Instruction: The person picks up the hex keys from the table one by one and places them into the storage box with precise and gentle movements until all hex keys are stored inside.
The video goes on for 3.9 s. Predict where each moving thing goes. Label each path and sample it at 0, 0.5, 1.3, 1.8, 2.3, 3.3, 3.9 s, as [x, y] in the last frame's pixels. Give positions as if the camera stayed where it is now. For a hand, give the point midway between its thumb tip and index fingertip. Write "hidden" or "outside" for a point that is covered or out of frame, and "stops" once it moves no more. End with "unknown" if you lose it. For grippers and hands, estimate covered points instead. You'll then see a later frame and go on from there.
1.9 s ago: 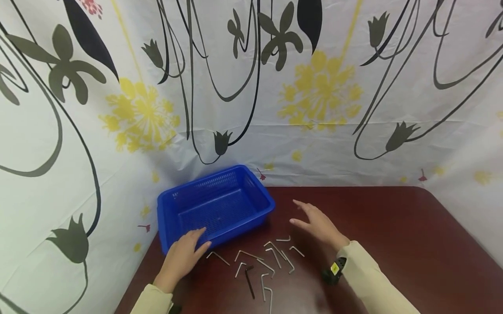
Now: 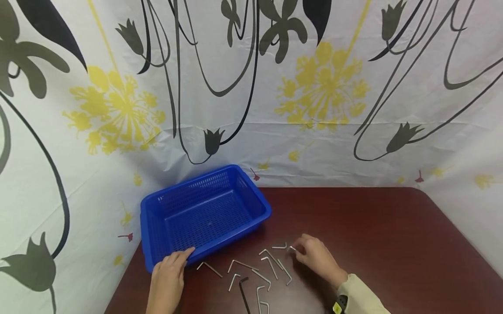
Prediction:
small silver hex key: [294, 249] [286, 231] [266, 212] [257, 204] [249, 198] [237, 190] [227, 190]
right hand: [299, 252] [292, 233] [272, 214] [262, 206] [254, 200] [243, 192] [233, 192]

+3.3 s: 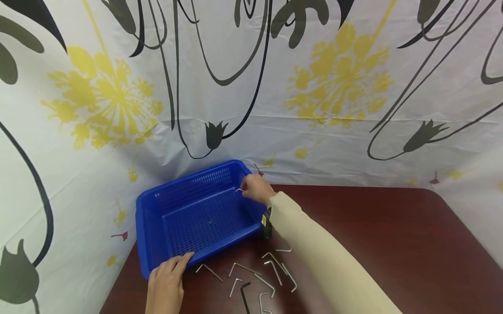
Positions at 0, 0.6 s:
small silver hex key: [240, 190] [229, 190]
right hand: [247, 191] [236, 191]

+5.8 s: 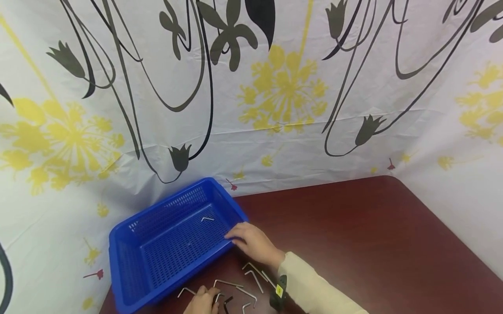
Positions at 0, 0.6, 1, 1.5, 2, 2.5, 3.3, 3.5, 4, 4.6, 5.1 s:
small silver hex key: [217, 297] [214, 297] [211, 292] [194, 272] [186, 255] [177, 242] [182, 222] [184, 221] [188, 222] [202, 230] [203, 233]
left hand: [223, 299] [219, 296] [214, 294] [199, 275] [190, 257] [181, 244] [183, 223] [186, 221] [191, 222] [207, 231] [208, 234]

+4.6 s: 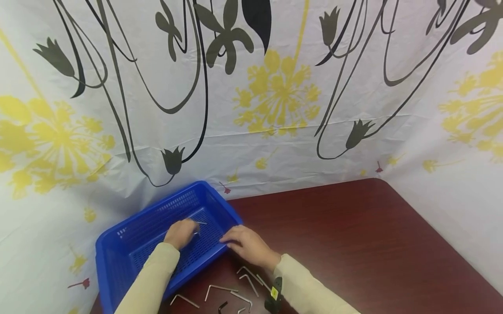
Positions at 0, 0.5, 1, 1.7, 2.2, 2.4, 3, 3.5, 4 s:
left hand: [200, 234] [201, 238] [201, 239] [197, 236] [198, 229] [200, 231] [205, 249] [199, 265] [192, 269]

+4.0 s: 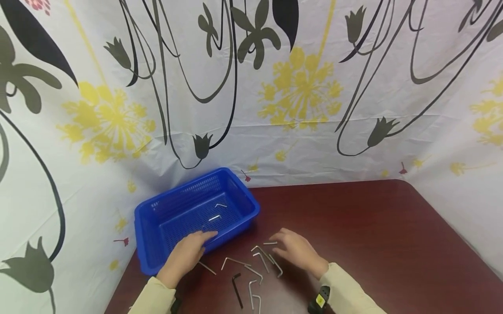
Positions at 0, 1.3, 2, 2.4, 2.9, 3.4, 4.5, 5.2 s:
long silver hex key: [276, 263] [276, 261] [275, 250] [271, 234] [264, 225] [256, 217] [250, 210] [244, 202]
right hand: [275, 245] [284, 263] [284, 252] [280, 237] [272, 228] [265, 220] [258, 212] [252, 204]

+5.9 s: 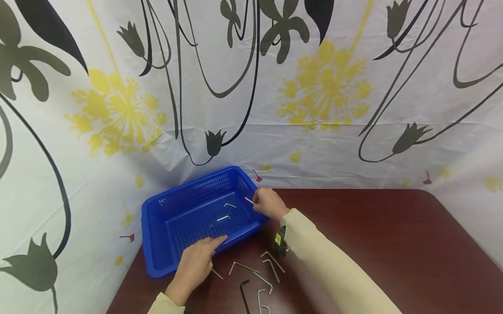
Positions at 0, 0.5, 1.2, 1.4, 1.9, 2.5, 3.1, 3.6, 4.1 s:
long silver hex key: [252, 202] [246, 199] [236, 199] [234, 201] [233, 204] [232, 206] stops
right hand: [259, 205] [252, 201] [244, 203] [242, 204] [240, 205] [240, 205] [242, 209] [241, 210] [238, 200]

